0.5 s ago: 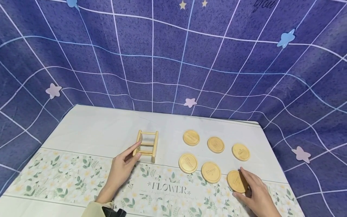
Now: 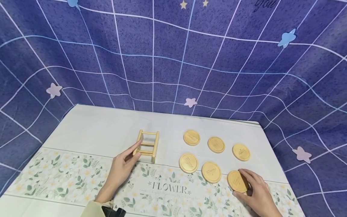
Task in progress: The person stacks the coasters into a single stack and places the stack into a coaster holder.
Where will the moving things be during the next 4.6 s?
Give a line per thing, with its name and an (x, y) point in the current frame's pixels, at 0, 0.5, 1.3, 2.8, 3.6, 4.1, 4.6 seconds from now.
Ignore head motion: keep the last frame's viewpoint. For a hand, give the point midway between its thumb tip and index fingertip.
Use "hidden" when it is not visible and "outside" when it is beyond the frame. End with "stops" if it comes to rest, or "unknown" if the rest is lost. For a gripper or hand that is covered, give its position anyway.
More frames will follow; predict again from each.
round wooden coaster: (237, 181) (237, 181) (239, 181) (238, 179) (236, 179) (235, 177) (232, 175)
right hand: (232, 182) (232, 182) (233, 181) (232, 179) (231, 178) (229, 176) (227, 175)

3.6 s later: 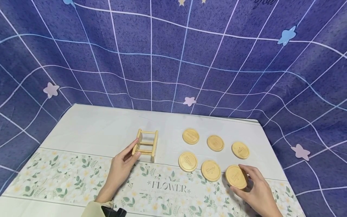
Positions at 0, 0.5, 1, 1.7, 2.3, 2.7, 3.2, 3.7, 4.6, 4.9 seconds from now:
round wooden coaster: (236, 177) (234, 176) (232, 174) (228, 171) (225, 170) (223, 170) (222, 169) (219, 168) (216, 169) (214, 169)
right hand: (231, 176) (229, 175) (227, 173) (223, 171) (220, 169) (218, 168) (216, 169) (213, 168) (210, 168) (209, 169)

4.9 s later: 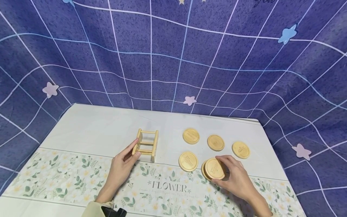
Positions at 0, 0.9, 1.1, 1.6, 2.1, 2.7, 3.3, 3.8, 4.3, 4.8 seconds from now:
right hand: (209, 169) (208, 168) (207, 169) (207, 169) (206, 170) (207, 170) (206, 169) (207, 168) (204, 167) (200, 165)

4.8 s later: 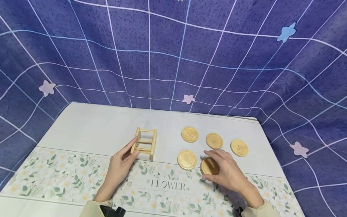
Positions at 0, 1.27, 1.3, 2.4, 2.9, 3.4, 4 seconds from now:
right hand: (199, 164) (189, 160) (189, 160) (186, 159) (184, 159) stops

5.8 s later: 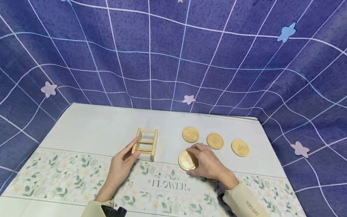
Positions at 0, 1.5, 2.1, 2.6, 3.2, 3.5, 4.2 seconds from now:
round wooden coaster: (188, 160) (194, 161) (198, 161) (201, 162) (204, 162) (207, 162) (212, 164)
right hand: (183, 161) (189, 161) (192, 162) (196, 162) (199, 162) (202, 162) (207, 163)

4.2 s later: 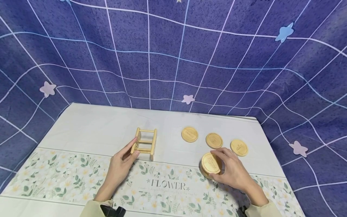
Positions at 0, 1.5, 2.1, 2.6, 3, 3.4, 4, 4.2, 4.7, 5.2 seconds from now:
right hand: (206, 163) (206, 166) (207, 166) (206, 166) (208, 163) (210, 159) (217, 155) (218, 154) (222, 152) (226, 150)

